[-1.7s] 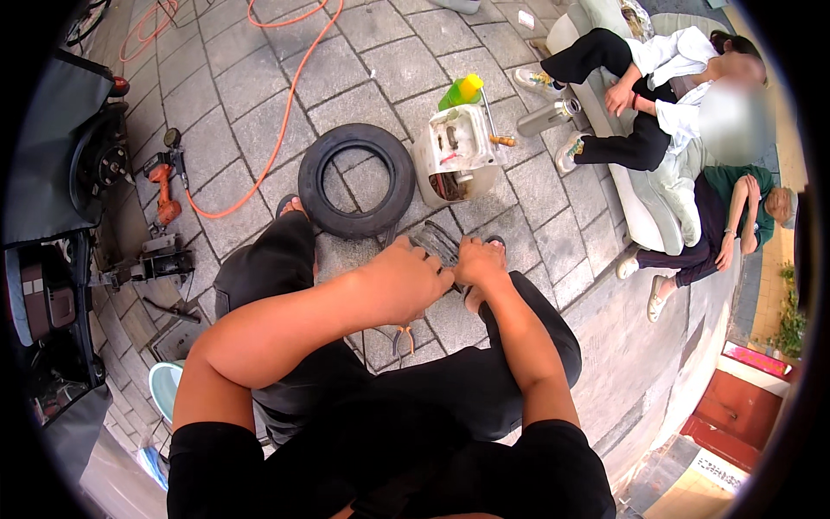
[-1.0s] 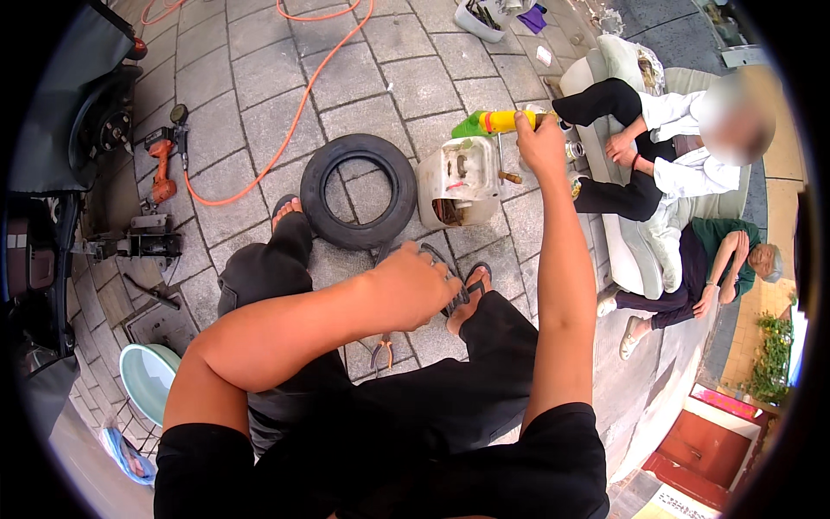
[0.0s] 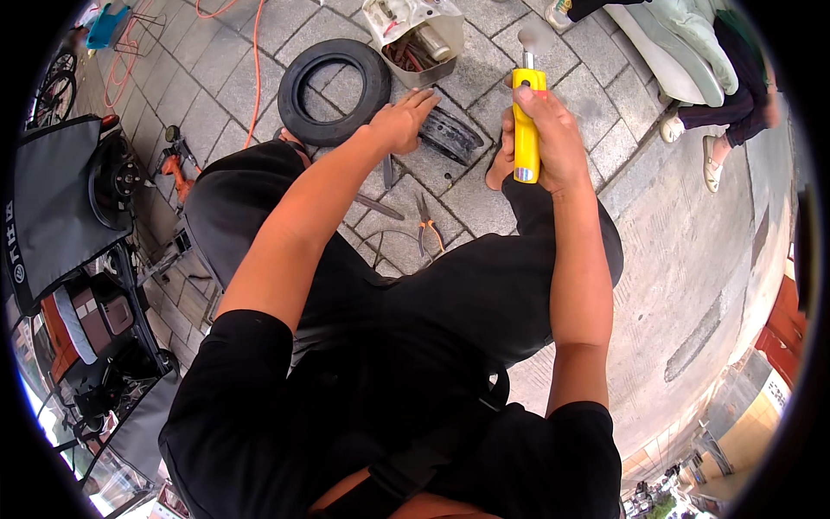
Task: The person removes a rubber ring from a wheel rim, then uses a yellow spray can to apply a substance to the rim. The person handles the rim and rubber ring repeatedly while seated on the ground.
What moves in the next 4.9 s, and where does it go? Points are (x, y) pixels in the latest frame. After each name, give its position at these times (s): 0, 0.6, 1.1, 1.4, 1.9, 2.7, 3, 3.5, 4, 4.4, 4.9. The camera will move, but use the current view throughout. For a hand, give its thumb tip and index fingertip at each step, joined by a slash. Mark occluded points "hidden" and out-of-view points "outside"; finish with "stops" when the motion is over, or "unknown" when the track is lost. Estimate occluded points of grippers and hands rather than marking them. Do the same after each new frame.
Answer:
gray metal wheel rim: (445, 134) (418, 143) (384, 167) (369, 163) (365, 179) (387, 189) (386, 188) (387, 188) (383, 187) (379, 186) (369, 179)
yellow handheld rotary grinder: (527, 123) (493, 182) (419, 243) (417, 243) (401, 237) (405, 232) (408, 231) (408, 230) (410, 231) (401, 226) (381, 211)
left hand: (416, 138)/(434, 99) (428, 183)/(413, 152) (400, 181)/(394, 173) (373, 169)/(376, 174) (341, 171)/(367, 180) (383, 189)/(388, 191) (384, 189)/(389, 191) (383, 190)/(388, 192) (376, 187)/(380, 190) (361, 179)/(369, 182) (334, 173)/(355, 175)
right hand: (518, 88)/(510, 97) (473, 146)/(483, 160) (406, 211)/(424, 220) (404, 213)/(422, 222) (391, 224)/(416, 222) (407, 230)/(431, 218) (410, 229)/(433, 218) (410, 228)/(434, 219) (410, 230)/(436, 223) (400, 227)/(427, 213) (387, 216)/(412, 200)

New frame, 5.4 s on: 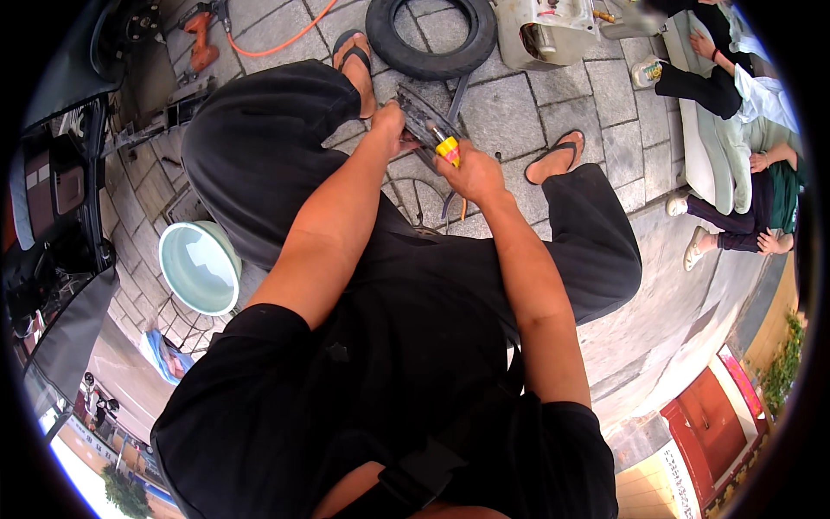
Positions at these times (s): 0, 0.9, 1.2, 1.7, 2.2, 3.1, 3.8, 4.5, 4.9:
yellow handheld rotary grinder: (451, 153) (449, 153) (455, 164) (459, 169) (457, 168) (446, 154) (450, 166) (463, 169) (479, 170)
left hand: (395, 104)/(412, 111) (397, 101)/(413, 111) (396, 100)/(411, 110) (395, 100)/(407, 109) (394, 99)/(406, 111) (395, 102)/(409, 110) (396, 103)/(412, 111) (407, 102)/(410, 111) (428, 122)/(411, 122)
right hand: (437, 161)/(460, 154) (437, 161)/(459, 152) (442, 169)/(463, 162) (445, 176)/(467, 166) (442, 173)/(463, 164) (432, 160)/(454, 154) (433, 168)/(457, 170) (445, 173)/(467, 168) (464, 149)/(471, 160)

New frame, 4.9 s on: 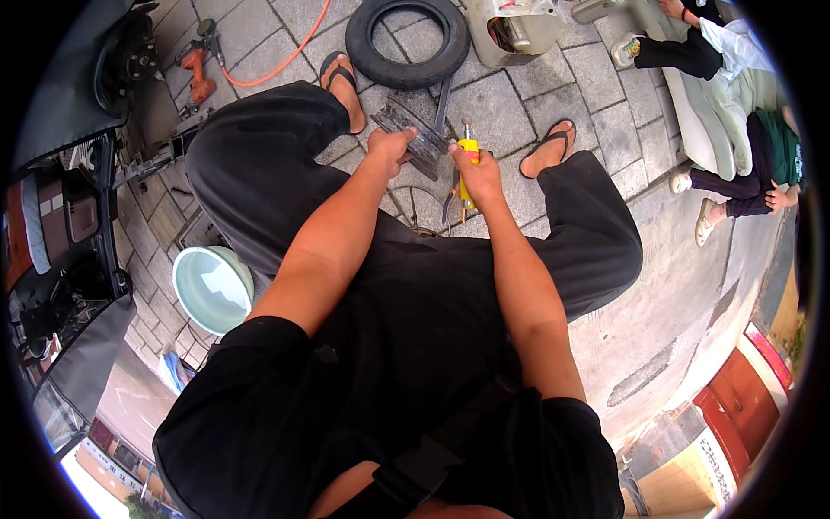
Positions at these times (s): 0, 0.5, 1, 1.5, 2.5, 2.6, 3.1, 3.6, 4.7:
gray metal wheel rim: (414, 136) (464, 96) (526, 36) outside (527, 7) (526, 8) (525, 15) (529, 13) (530, 10)
yellow handheld rotary grinder: (469, 169) (539, 108) (587, 73) (586, 38) (579, 39) stops
left hand: (416, 129)/(401, 131) (469, 88)/(462, 77) outside outside outside outside outside outside outside
right hand: (451, 149)/(462, 160) (529, 75)/(519, 80) (604, 40)/(574, 31) (595, 8)/(580, 7) (585, 5)/(577, 5) (586, 5)/(576, 6) (588, 7)/(576, 8) (589, 9)/(578, 9) (579, 7)/(577, 8)

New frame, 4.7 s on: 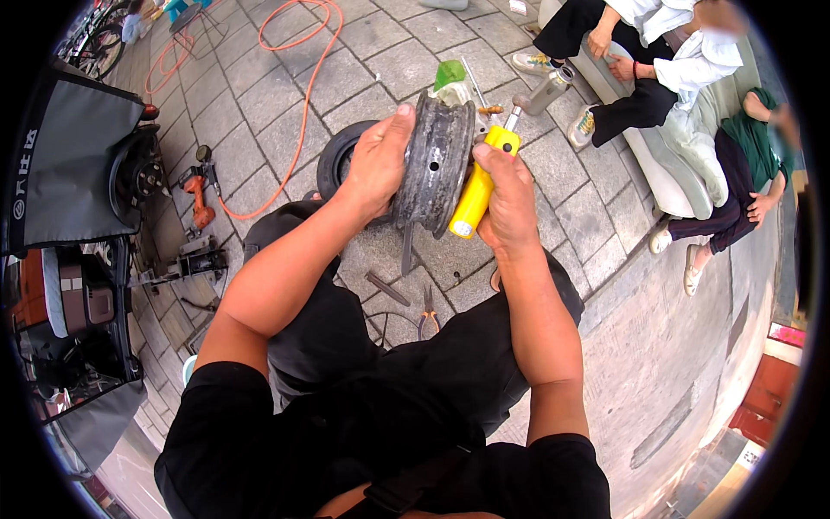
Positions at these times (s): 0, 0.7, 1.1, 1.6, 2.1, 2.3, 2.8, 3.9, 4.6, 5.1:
gray metal wheel rim: (433, 165) (433, 168) (434, 168) (434, 168) (435, 167) (436, 166) (436, 166) (434, 158) (435, 172) (448, 188)
left hand: (409, 104)/(436, 125) (411, 104)/(438, 126) (412, 105)/(439, 127) (412, 107)/(437, 128) (413, 111)/(440, 132) (415, 113)/(440, 133) (415, 114)/(440, 132) (423, 123)/(436, 145) (414, 114)/(441, 132) (420, 148)/(421, 135)

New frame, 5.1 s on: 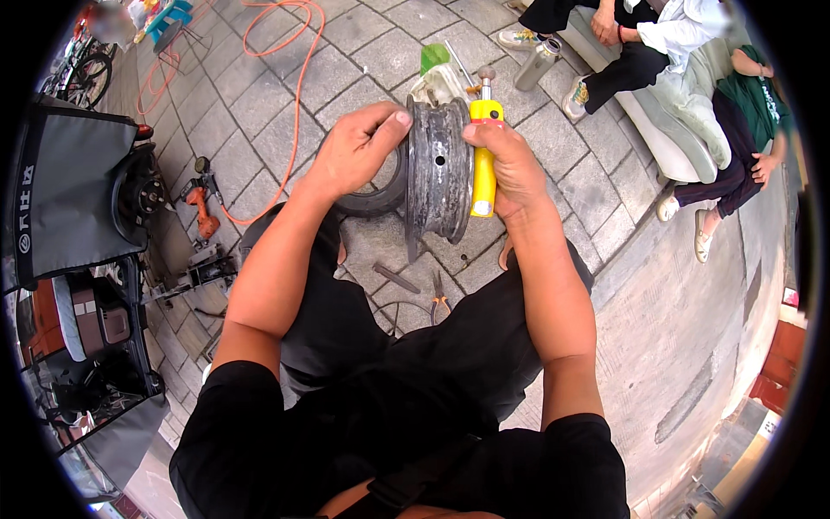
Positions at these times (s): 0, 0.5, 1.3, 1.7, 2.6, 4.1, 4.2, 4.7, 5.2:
gray metal wheel rim: (438, 169) (422, 231) (394, 176) (395, 175) (396, 170) (450, 232) stops
yellow handheld rotary grinder: (485, 156) (457, 199) (500, 174) (498, 178) (494, 181) (494, 300) (495, 298) (481, 270) (477, 267)
left hand: (405, 132)/(406, 119) (385, 226)/(421, 161) (364, 183)/(359, 136) (366, 181)/(359, 134) (366, 189)/(365, 137) (417, 232)/(443, 205) stops
right hand: (466, 128)/(462, 120) (428, 196)/(425, 176) (484, 136)/(482, 145) (480, 142)/(479, 150) (476, 145)/(476, 152) (476, 292)/(490, 288) (475, 289)/(491, 285) (468, 274)/(483, 268) (465, 270)/(480, 267)

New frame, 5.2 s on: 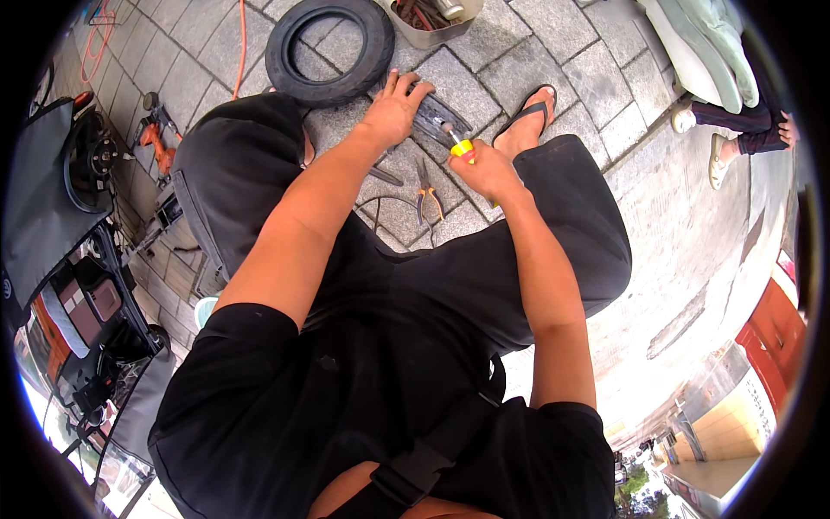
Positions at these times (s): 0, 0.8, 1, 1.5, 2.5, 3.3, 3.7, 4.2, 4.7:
gray metal wheel rim: (436, 119) (434, 119) (434, 119) (434, 118) (434, 123) (415, 178) (399, 217) (405, 145) (414, 130)
yellow handheld rotary grinder: (468, 156) (469, 159) (465, 153) (470, 160) (474, 167) (506, 232) (488, 276) (458, 170) (473, 128)
left hand: (400, 116)/(430, 88) (399, 121)/(428, 87) (399, 122)/(428, 86) (401, 118)/(430, 88) (401, 118)/(430, 90) (380, 121)/(446, 94) (396, 151)/(445, 112) (409, 81)/(398, 76) (435, 88)/(433, 92)
right hand: (453, 160)/(471, 155) (455, 162)/(473, 156) (450, 160)/(468, 154) (458, 165)/(472, 163) (463, 178)/(481, 167) (504, 216)/(479, 169) (475, 260)/(480, 193) (447, 136)/(453, 121) (458, 89)/(466, 85)

